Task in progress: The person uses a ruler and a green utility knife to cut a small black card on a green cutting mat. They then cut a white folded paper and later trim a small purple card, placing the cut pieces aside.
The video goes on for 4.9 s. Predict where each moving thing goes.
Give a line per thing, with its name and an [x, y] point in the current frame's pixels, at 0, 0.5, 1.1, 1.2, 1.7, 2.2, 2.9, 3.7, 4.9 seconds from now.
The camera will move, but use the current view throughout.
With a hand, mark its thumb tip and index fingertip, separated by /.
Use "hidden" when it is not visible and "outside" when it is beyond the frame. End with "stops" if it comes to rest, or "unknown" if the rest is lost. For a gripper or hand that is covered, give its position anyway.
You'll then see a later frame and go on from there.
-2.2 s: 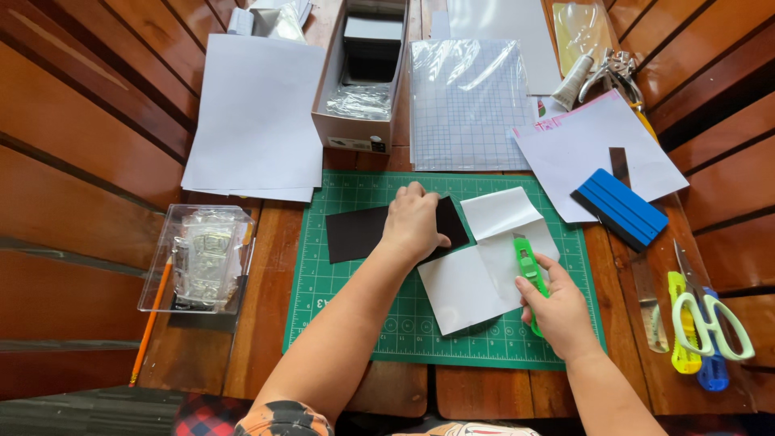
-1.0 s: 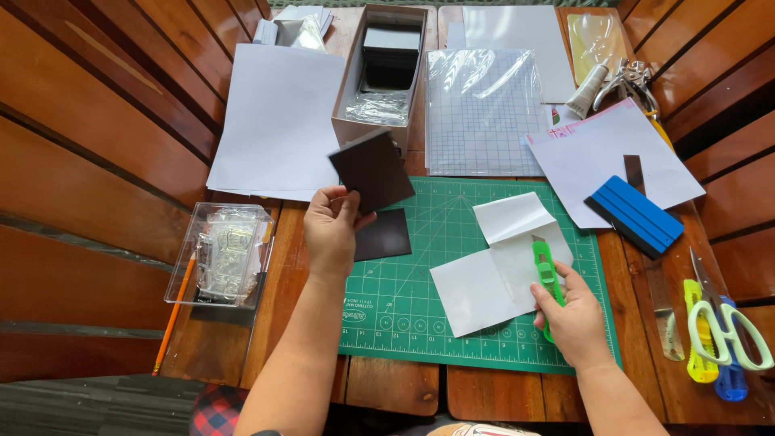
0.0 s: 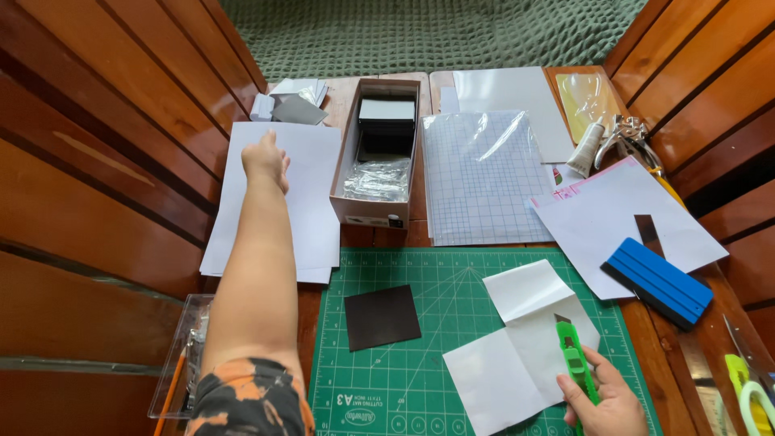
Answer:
green utility knife: [576, 363] [615, 375] [615, 375] [616, 375] [621, 377] [620, 373] [678, 309] [701, 281] [701, 356]
purple printed card with black back: [383, 317] [383, 317] [383, 317] [383, 317] [383, 317] [383, 317] [388, 314] [392, 325] [459, 321]
white folded paper: [518, 343] [518, 343] [542, 361] [540, 362] [604, 208] [554, 216] stops
blue squeegee: [658, 282] [658, 282] [658, 282] [658, 282] [658, 282] [658, 282] [658, 282] [657, 284] [636, 321]
left hand: [269, 132]/[253, 149] [471, 304]/[465, 278] [543, 370]/[524, 327] [538, 359]/[529, 325] [611, 206]/[593, 174] [543, 280]/[525, 248] [400, 341]/[384, 283] [394, 308]/[397, 303] [459, 343]/[470, 348]
right hand: [561, 381]/[576, 348] [592, 382]/[598, 375] [595, 384]/[598, 371] [597, 383]/[600, 370] [602, 383]/[605, 371] [599, 380]/[601, 367] [660, 325]/[665, 317] [663, 306]/[711, 284] [670, 351]/[678, 350]

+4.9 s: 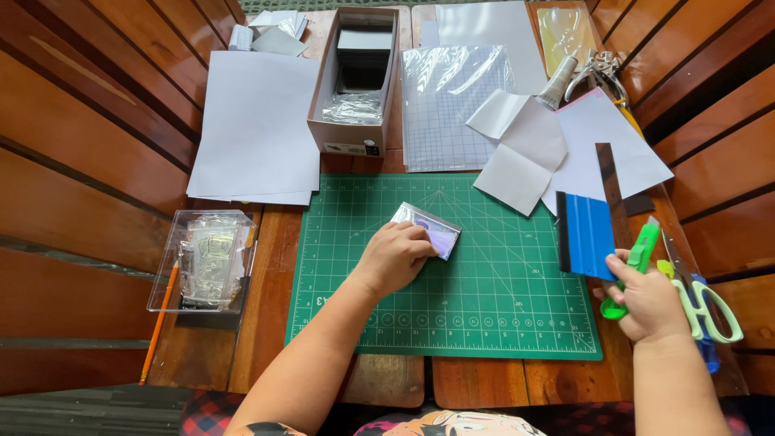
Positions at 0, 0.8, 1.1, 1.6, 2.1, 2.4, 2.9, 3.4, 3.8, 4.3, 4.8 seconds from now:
green utility knife: [636, 260] [599, 269] [636, 251] [644, 238] [672, 238] [660, 235] [641, 216] [627, 213] [462, 249] [477, 310] [473, 311]
blue squeegee: [586, 236] [547, 259] stops
metal ruler: [620, 230] [620, 230] [620, 230] [617, 236] [631, 237] [634, 238] [638, 225] [620, 211] [454, 252] stops
left hand: [425, 252]/[434, 256] [450, 252]/[416, 217] [451, 248]/[434, 211] [458, 246]/[442, 208] [453, 246]/[435, 203] [454, 246]/[435, 204] [453, 246]/[436, 204] [442, 235]/[432, 209] [431, 225]/[427, 195] [437, 231]/[427, 208] [444, 243]/[433, 204]
right hand: [611, 258]/[617, 257] [570, 276]/[573, 272] [602, 258]/[635, 266] [608, 254]/[633, 255] [639, 246]/[641, 249] [643, 239]/[647, 214] [640, 232]/[625, 232] [605, 220]/[621, 187] [443, 268]/[460, 242] [460, 329]/[473, 290] [464, 324]/[472, 289]

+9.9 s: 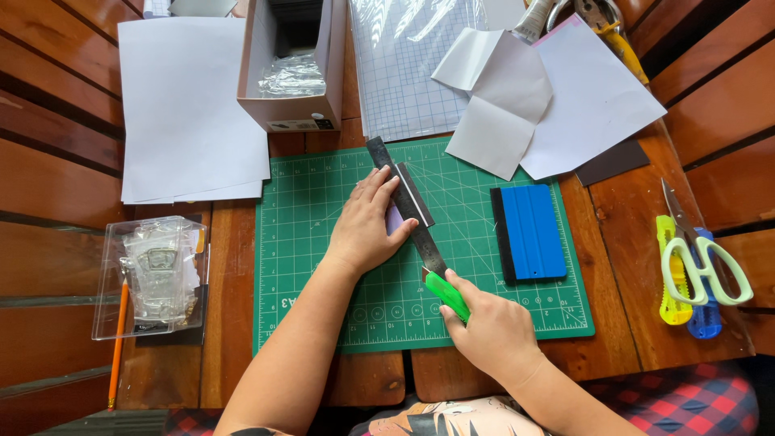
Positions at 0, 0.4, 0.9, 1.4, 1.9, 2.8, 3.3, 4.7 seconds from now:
green utility knife: [448, 297] [447, 296] [448, 295] [449, 295] [462, 292] [447, 281] [446, 280] [461, 274]
right hand: [445, 310]/[450, 271] [445, 309]/[450, 270] [445, 309]/[450, 270] [446, 309]/[450, 270] [442, 310]/[454, 268] [443, 304]/[449, 277] [440, 304]/[449, 279] [447, 298]/[452, 256]

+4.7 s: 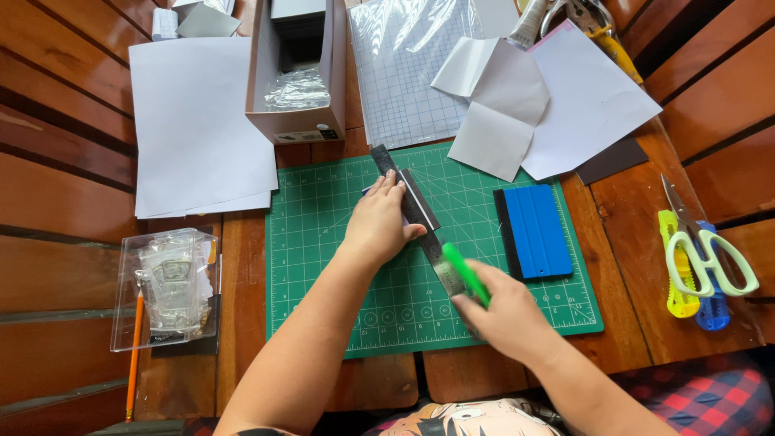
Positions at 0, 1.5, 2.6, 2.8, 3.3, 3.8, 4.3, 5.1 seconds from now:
green utility knife: [467, 275] [410, 189] [404, 191] [405, 192] [409, 202] [420, 223] [433, 247] [430, 208]
left hand: [424, 233]/[402, 183] [420, 221]/[403, 182] [409, 215]/[399, 194] [409, 210]/[399, 194] [420, 231]/[401, 192] stops
right hand: [454, 298]/[458, 257] [419, 203]/[410, 176] [413, 203]/[403, 177] [414, 202]/[404, 175] [420, 212]/[408, 183] [432, 236]/[419, 205] [450, 266]/[435, 230] [440, 229]/[429, 193]

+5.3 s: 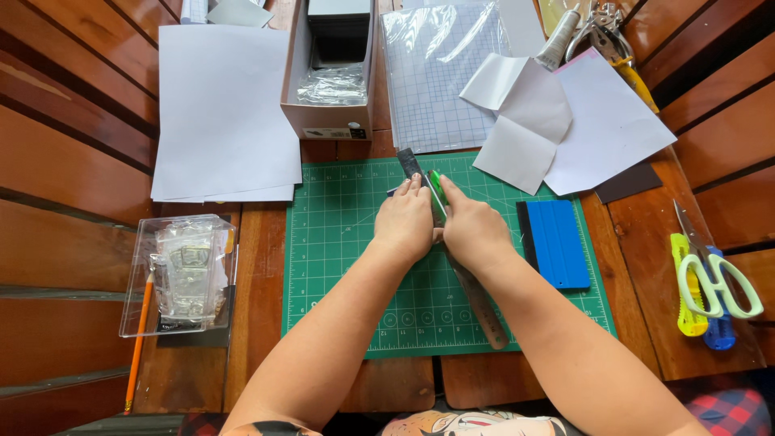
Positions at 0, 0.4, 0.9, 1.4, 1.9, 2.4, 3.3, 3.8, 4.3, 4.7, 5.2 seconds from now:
green utility knife: [440, 193] [435, 195] [433, 194] [436, 200] [441, 212] [452, 229] [468, 262] [449, 194] [435, 197] [436, 200] [456, 238]
left hand: [443, 237]/[423, 197] [434, 220]/[424, 198] [436, 217]/[426, 198] [440, 232]/[424, 196] [444, 237]/[426, 196] [446, 237]/[425, 197] [448, 237]/[425, 197] [447, 238]/[425, 198] [437, 225]/[425, 198] [442, 231]/[425, 197] [446, 237]/[425, 198]
right hand: [451, 210]/[443, 181] [445, 208]/[438, 180] [441, 205]/[434, 180] [444, 209]/[436, 183] [452, 223]/[442, 196] [464, 243]/[452, 214] [484, 283]/[469, 249] [461, 212]/[452, 182] [443, 207]/[436, 180] [444, 211]/[434, 183] [472, 257]/[457, 223]

